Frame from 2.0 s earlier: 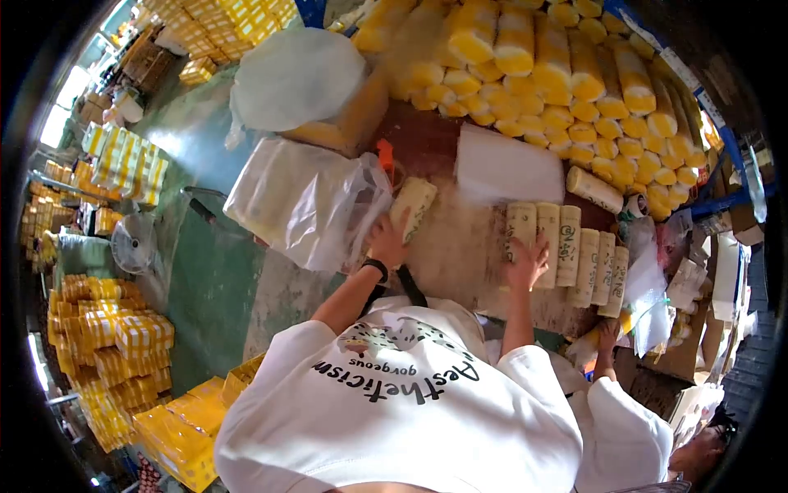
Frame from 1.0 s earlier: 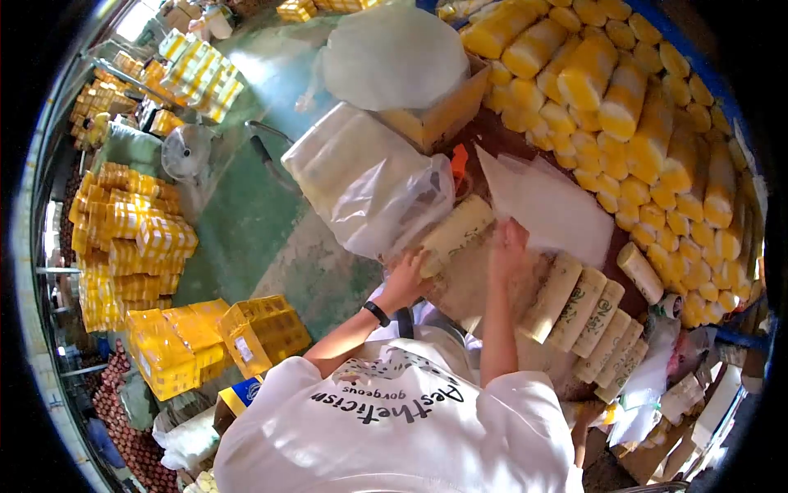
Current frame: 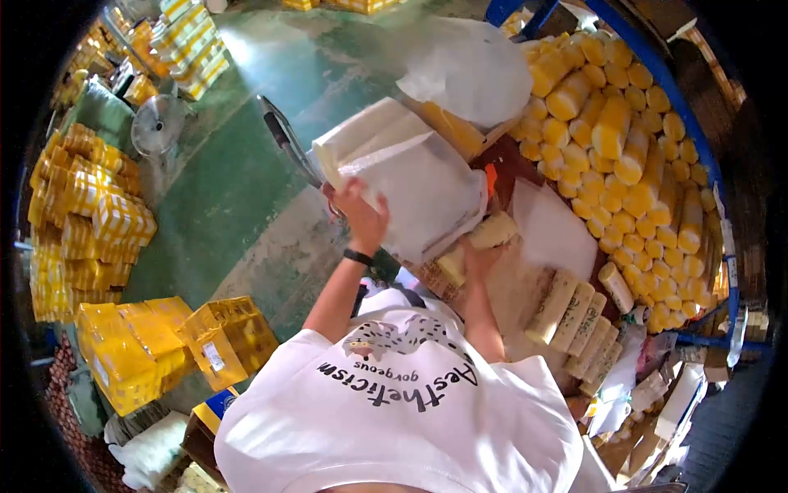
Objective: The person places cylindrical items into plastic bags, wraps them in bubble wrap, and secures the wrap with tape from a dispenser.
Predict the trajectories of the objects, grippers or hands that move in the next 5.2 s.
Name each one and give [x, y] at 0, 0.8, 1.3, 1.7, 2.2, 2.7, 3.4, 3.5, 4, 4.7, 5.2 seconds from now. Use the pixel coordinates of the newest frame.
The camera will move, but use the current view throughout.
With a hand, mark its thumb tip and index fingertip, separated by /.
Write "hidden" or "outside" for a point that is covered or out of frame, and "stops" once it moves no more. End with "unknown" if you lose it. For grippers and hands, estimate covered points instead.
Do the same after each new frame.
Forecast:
cream cylindrical roll: [478, 245] [490, 264] [447, 283] [459, 277] [461, 278] [469, 279] [460, 301] [462, 314] [480, 320] [476, 304] [457, 273]
clear bubble wrap bag: [409, 197] [404, 196] [414, 193] [423, 188] [428, 216] [451, 209] [465, 257] [466, 272] [491, 305] [485, 289] [457, 260]
left hand: [389, 199]/[371, 180] [425, 207]/[413, 208] [424, 232]/[423, 224] [435, 232]/[436, 223] [426, 225]/[429, 227] [442, 228]/[440, 226] [464, 296]/[460, 291] [468, 302]/[463, 298] [505, 278]/[497, 278] [470, 270]/[467, 259] [428, 251]/[429, 246]
right hand: [461, 237]/[507, 245] [506, 268]/[476, 265] [481, 270]/[444, 265] [488, 283]/[469, 271] [481, 266]/[469, 253] [490, 249]/[484, 235] [489, 291]/[485, 282] [489, 306]/[485, 296] [511, 306]/[524, 300] [508, 253]/[507, 241] [512, 243]/[510, 220]

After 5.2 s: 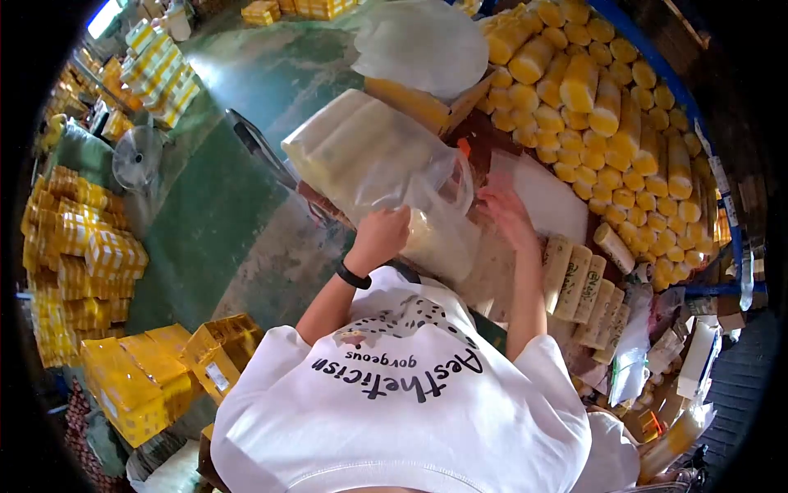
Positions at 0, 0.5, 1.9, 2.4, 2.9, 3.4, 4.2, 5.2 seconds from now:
cream cylindrical roll: [437, 244] [415, 246] [473, 265] [475, 260] [476, 249] [470, 263] [486, 262] [484, 277]
clear bubble wrap bag: [433, 229] [415, 242] [474, 257] [475, 256] [476, 253] [470, 265] [486, 262] [484, 277]
left hand: [403, 226]/[404, 221] [370, 231]/[369, 229] [446, 225]/[450, 219] [449, 236]/[452, 230] [441, 263]/[450, 253] [426, 264]/[431, 256] [457, 262]/[454, 251] [494, 288]/[509, 285]
right hand: [491, 204]/[485, 182] [437, 237]/[438, 226] [510, 256]/[513, 249] [516, 255]/[514, 247] [515, 276]/[511, 268] [507, 281]/[506, 274] [511, 252]/[511, 250] [521, 299]/[522, 299]

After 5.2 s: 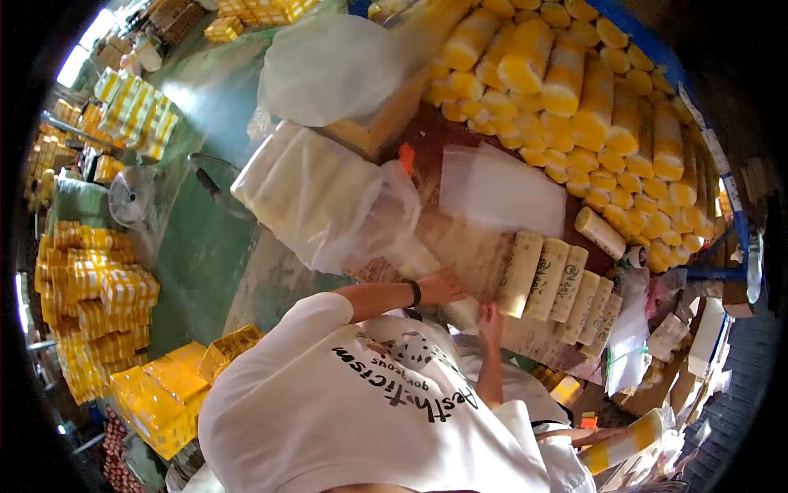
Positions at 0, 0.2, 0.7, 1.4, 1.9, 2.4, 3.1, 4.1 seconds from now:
cream cylindrical roll: [441, 286] [459, 286] [465, 260] [463, 256] [469, 249] [464, 258] [461, 257] [448, 259]
clear bubble wrap bag: [441, 286] [459, 283] [467, 261] [465, 255] [471, 248] [466, 257] [464, 258] [450, 260]
orange and blue tape dispenser: [406, 159] [406, 159] [406, 159] [406, 159] [406, 159] [403, 167] [417, 248] [425, 283]
left hand: [451, 298]/[467, 293] [467, 292]/[477, 293] [426, 274]/[439, 251] [429, 272]/[431, 247] [422, 271]/[429, 252] [424, 275]/[430, 250] [424, 271]/[434, 253] [381, 251]/[388, 236]
right hand: [483, 305]/[484, 305] [470, 320]/[471, 320] [412, 291]/[411, 291] [350, 218]/[360, 194] [379, 200]/[375, 193] [406, 188]/[410, 178] [453, 259]/[436, 251] [425, 288]/[422, 269]

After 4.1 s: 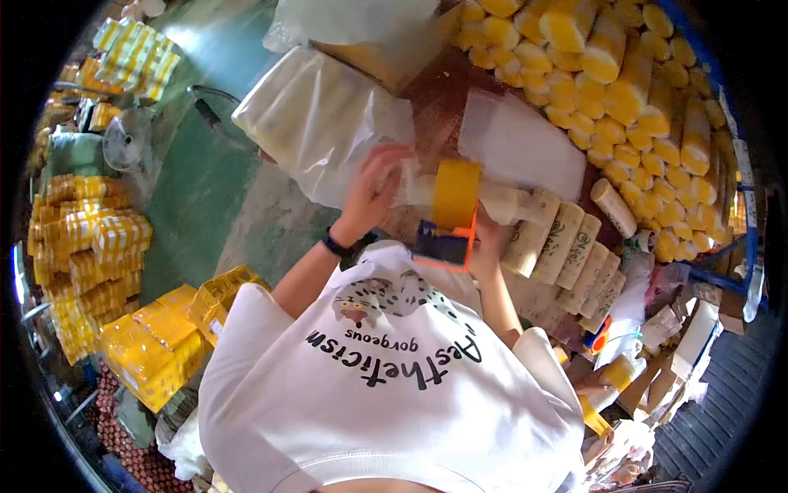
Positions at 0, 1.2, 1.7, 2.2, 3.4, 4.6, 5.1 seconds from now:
orange and blue tape dispenser: [451, 222] [431, 226] [465, 143] [447, 128] [463, 131] stops
strip of yellow tape: hidden [348, 234] [443, 328] [377, 174] [442, 203] stops
left hand: [404, 180]/[414, 165] [307, 252]/[301, 251] [397, 318]/[412, 332] [368, 158]/[369, 134] [456, 178]/[449, 175] [436, 215]/[425, 213] [424, 216]/[419, 213]
right hand: [449, 228]/[448, 206] [420, 255]/[424, 225] [468, 144]/[457, 146] [438, 122]/[450, 112] [447, 226]/[448, 223] [435, 230]/[435, 228] [436, 223]/[438, 222]

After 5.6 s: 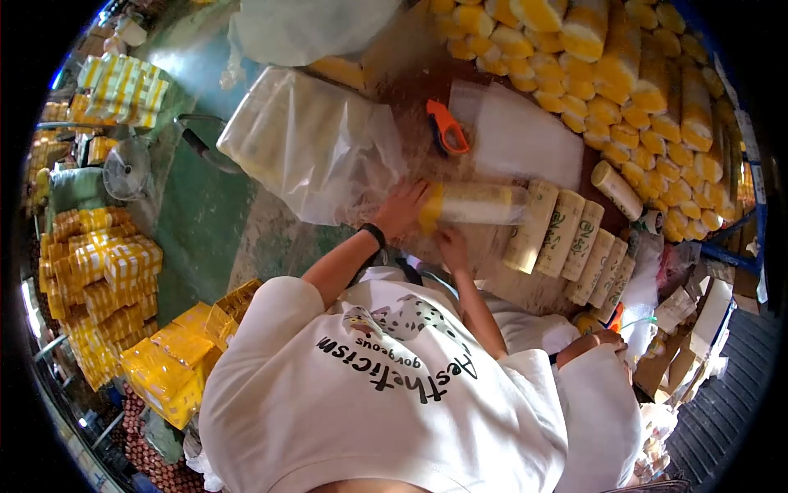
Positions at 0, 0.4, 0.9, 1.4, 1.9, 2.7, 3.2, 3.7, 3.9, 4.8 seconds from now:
cream cylindrical roll: [468, 203] [468, 204] [470, 192] [470, 196] [430, 210] [457, 224] [464, 232] [449, 224] [451, 226] [477, 243]
clear bubble wrap bag: [469, 203] [469, 204] [473, 192] [470, 196] [424, 209] [456, 224] [467, 233] [449, 224] [449, 226] [478, 244]
strip of yellow tape: [431, 206] [433, 202] [435, 190] [431, 195] hidden hidden [437, 220] [426, 214] [426, 215] hidden
left hand: [419, 224]/[430, 186] [428, 226]/[432, 180] [426, 206]/[428, 177] [423, 204]/[429, 174] [402, 196]/[403, 186] [443, 201]/[438, 191] [449, 220]/[455, 198] [367, 199]/[373, 189] [374, 208]/[383, 195] [435, 241]/[456, 219]
right hand: [436, 233]/[436, 228] [425, 222]/[426, 223] [482, 217]/[491, 210] [522, 190]/[520, 188] [477, 211]/[495, 212] [498, 229]/[494, 232] [504, 257]/[507, 254] [482, 234]/[483, 217] [493, 242]/[498, 229] [506, 248]/[511, 235]

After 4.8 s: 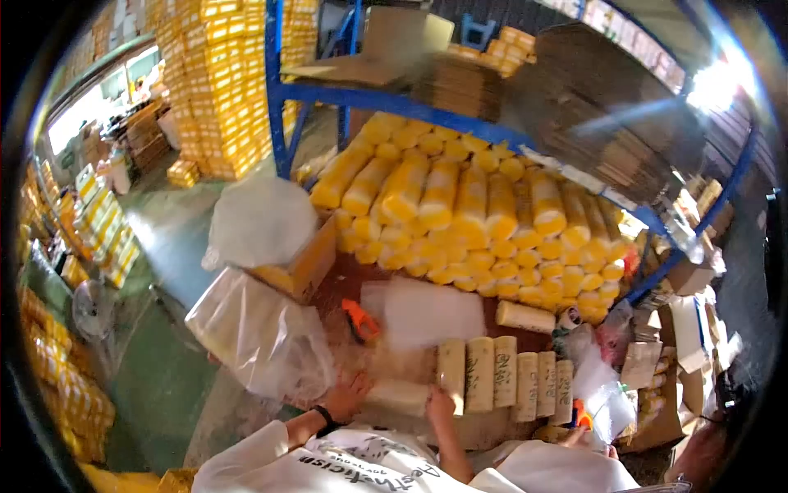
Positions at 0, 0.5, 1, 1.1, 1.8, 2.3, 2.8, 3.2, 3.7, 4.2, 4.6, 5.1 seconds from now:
cream cylindrical roll: [396, 397] [386, 390] [394, 400] [393, 402] [385, 393] [376, 384] [371, 383] [369, 390] [372, 400] [369, 393] [362, 384] [375, 382]
clear bubble wrap bag: [396, 397] [386, 390] [394, 400] [393, 402] [387, 393] [376, 384] [369, 383] [366, 389] [368, 400] [365, 393] [361, 384] [375, 380]
left hand: [361, 402]/[373, 381] [354, 405]/[361, 375] [355, 413]/[360, 390] [354, 415]/[358, 393] [379, 410]/[387, 382] [382, 411]/[381, 370] [360, 380]/[352, 371] [359, 386]/[353, 379] [358, 397]/[354, 387] [351, 380]/[341, 381] [345, 379]/[345, 372] [370, 392]/[375, 382]
right hand: [429, 399]/[431, 388] [416, 393]/[420, 383] [415, 414]/[414, 412] [415, 415]/[412, 413] [424, 413]/[417, 415] [396, 392]/[391, 395] [384, 392]/[387, 397] [381, 398]/[387, 404] [385, 400]/[385, 401] [382, 398]/[381, 403] [372, 395]/[373, 407] [378, 393]/[374, 401]

